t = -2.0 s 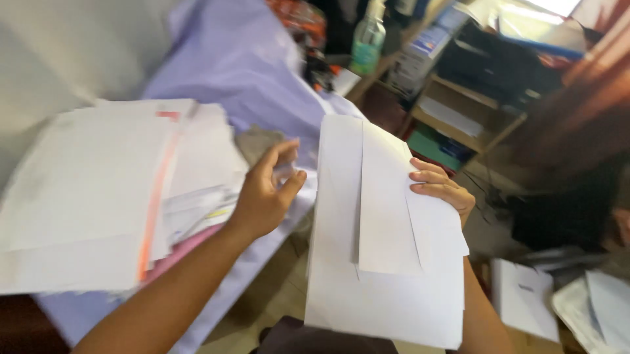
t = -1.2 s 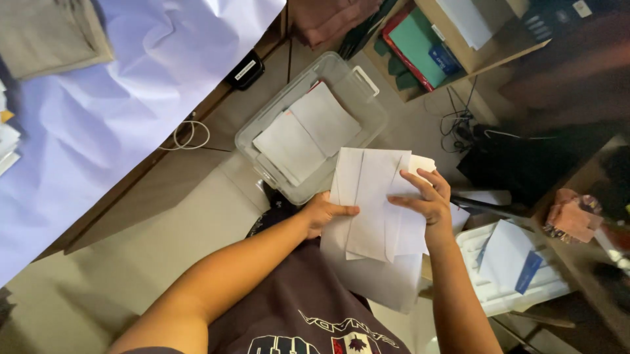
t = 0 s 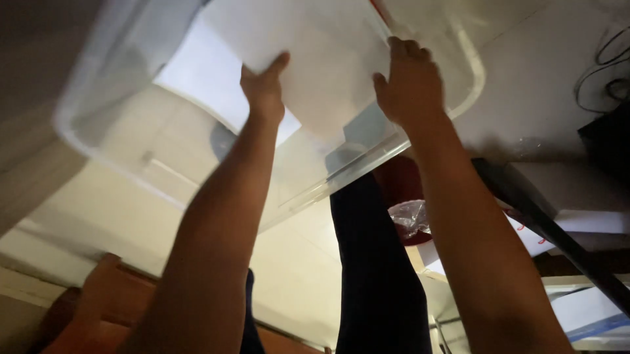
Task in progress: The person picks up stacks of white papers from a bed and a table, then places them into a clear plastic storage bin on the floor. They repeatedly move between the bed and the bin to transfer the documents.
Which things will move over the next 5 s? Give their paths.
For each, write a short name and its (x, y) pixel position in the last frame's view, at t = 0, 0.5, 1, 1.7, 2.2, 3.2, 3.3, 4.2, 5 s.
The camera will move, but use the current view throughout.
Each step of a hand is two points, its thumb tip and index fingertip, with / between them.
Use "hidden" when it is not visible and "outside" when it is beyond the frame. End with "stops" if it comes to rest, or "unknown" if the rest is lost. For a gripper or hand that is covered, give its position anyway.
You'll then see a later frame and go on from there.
stack of white papers and envelopes: (310, 54) (330, 45) stops
left hand: (287, 55)/(263, 41) (304, 36)/(272, 49) (277, 73)/(272, 44) (293, 94)/(285, 58) (302, 93)/(291, 59) (303, 96)/(297, 63) (303, 99)/(298, 64) (293, 92)/(284, 54) (312, 105)/(313, 72)
right hand: (374, 74)/(390, 40) (380, 98)/(385, 104) (384, 100)/(387, 101) (398, 97)/(397, 100) (403, 98)/(403, 100) (349, 101)/(352, 111) (348, 102)/(349, 110) (349, 107)/(353, 113) (352, 109)/(358, 116)

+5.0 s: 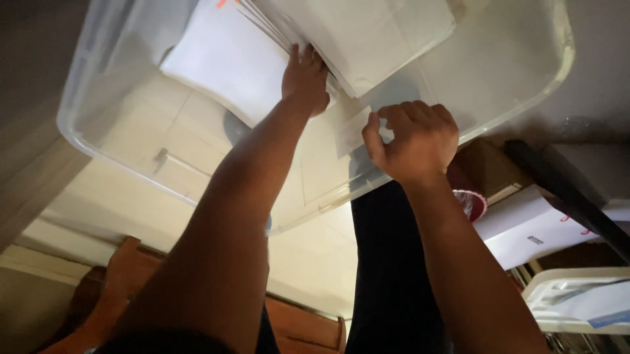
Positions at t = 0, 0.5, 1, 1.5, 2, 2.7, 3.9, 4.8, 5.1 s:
left hand: (325, 94)/(326, 56) (328, 102)/(318, 61) (328, 174)/(320, 127) outside outside unknown
right hand: (377, 113)/(383, 119) (373, 116)/(378, 123) (365, 173)/(375, 121) outside/(537, 353) outside unknown

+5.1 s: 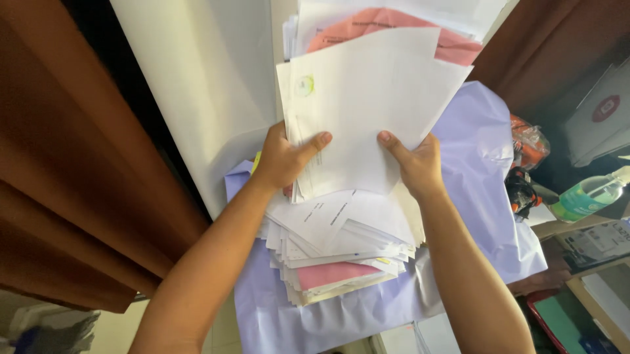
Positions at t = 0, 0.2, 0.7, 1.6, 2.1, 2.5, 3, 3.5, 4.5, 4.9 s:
stack of white papers with pink and red sheets: (364, 103) (364, 101) (373, 106) (419, 117) outside outside outside (459, 347) outside (458, 348)
left hand: (327, 138)/(323, 120) (316, 138)/(313, 115) (335, 130)/(326, 111) (339, 168)/(337, 147) (486, 340)/(527, 349) outside outside outside (443, 346)/(429, 344) (436, 340)/(430, 346)
right hand: (382, 134)/(387, 124) (388, 138)/(394, 125) (395, 124)/(402, 105) (391, 162)/(403, 146) outside outside outside outside outside outside

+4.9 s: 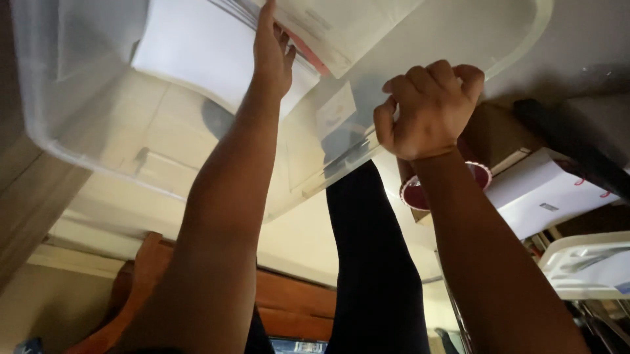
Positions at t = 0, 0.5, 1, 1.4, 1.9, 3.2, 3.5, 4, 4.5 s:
left hand: (271, 9)/(283, 7) (315, 217)/(289, 173) outside outside outside unknown
right hand: (395, 100)/(395, 100) (343, 255)/(351, 216) outside outside outside unknown

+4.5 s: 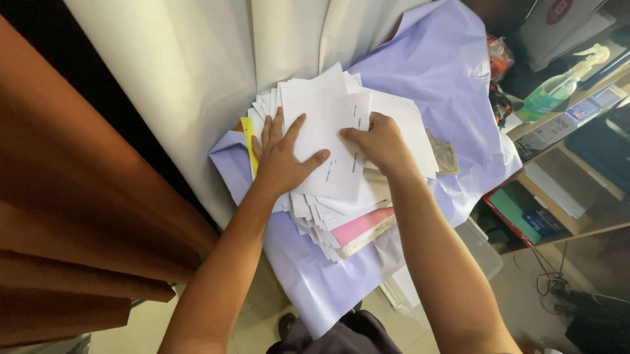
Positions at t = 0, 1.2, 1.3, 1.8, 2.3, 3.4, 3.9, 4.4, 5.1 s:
thin bundle of small white printed sheets: (323, 138) (361, 79) (358, 91) (384, 99) (512, 237) (429, 299) (399, 269) stops
left hand: (329, 158)/(303, 117) (363, 89)/(350, 94) (372, 89)/(359, 87) (421, 92)/(411, 86) (522, 232)/(506, 221) (444, 295)/(424, 287) (435, 304)/(412, 290) (455, 289)/(444, 276) (420, 245)/(405, 225)
right hand: (343, 132)/(352, 131) (420, 82)/(418, 67) (413, 87)/(410, 70) (445, 101)/(436, 81) (559, 240)/(550, 226) (458, 279)/(455, 274) (439, 294)/(438, 278) (460, 286)/(450, 280) (443, 222)/(432, 210)

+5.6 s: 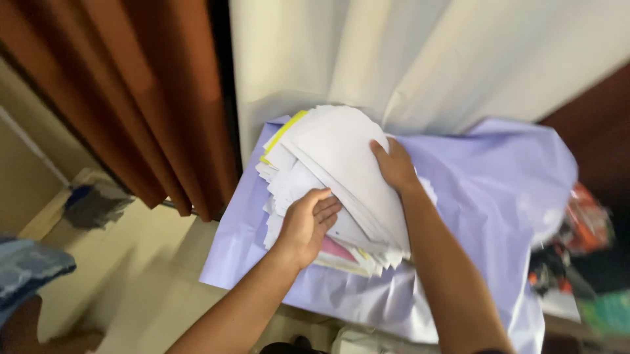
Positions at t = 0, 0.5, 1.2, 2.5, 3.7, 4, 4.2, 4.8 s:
stack of long white papers with red paperclip: (354, 177) (375, 175) (382, 107) (382, 113) (385, 103) (385, 82) (402, 70) (420, 51)
left hand: (322, 188)/(331, 191) (369, 162)/(370, 156) (348, 120)/(347, 105) (349, 109)/(350, 94) (353, 78)/(358, 66) (350, 31)/(356, 22) (355, 54)/(362, 34) (377, 79)/(381, 51)
right hand: (375, 140)/(385, 138) (399, 144)/(402, 140) (417, 134)/(424, 118) (418, 117)/(428, 107) (421, 101)/(456, 83) (405, 133)/(421, 119) (432, 114)/(449, 103) (435, 92)/(449, 91)

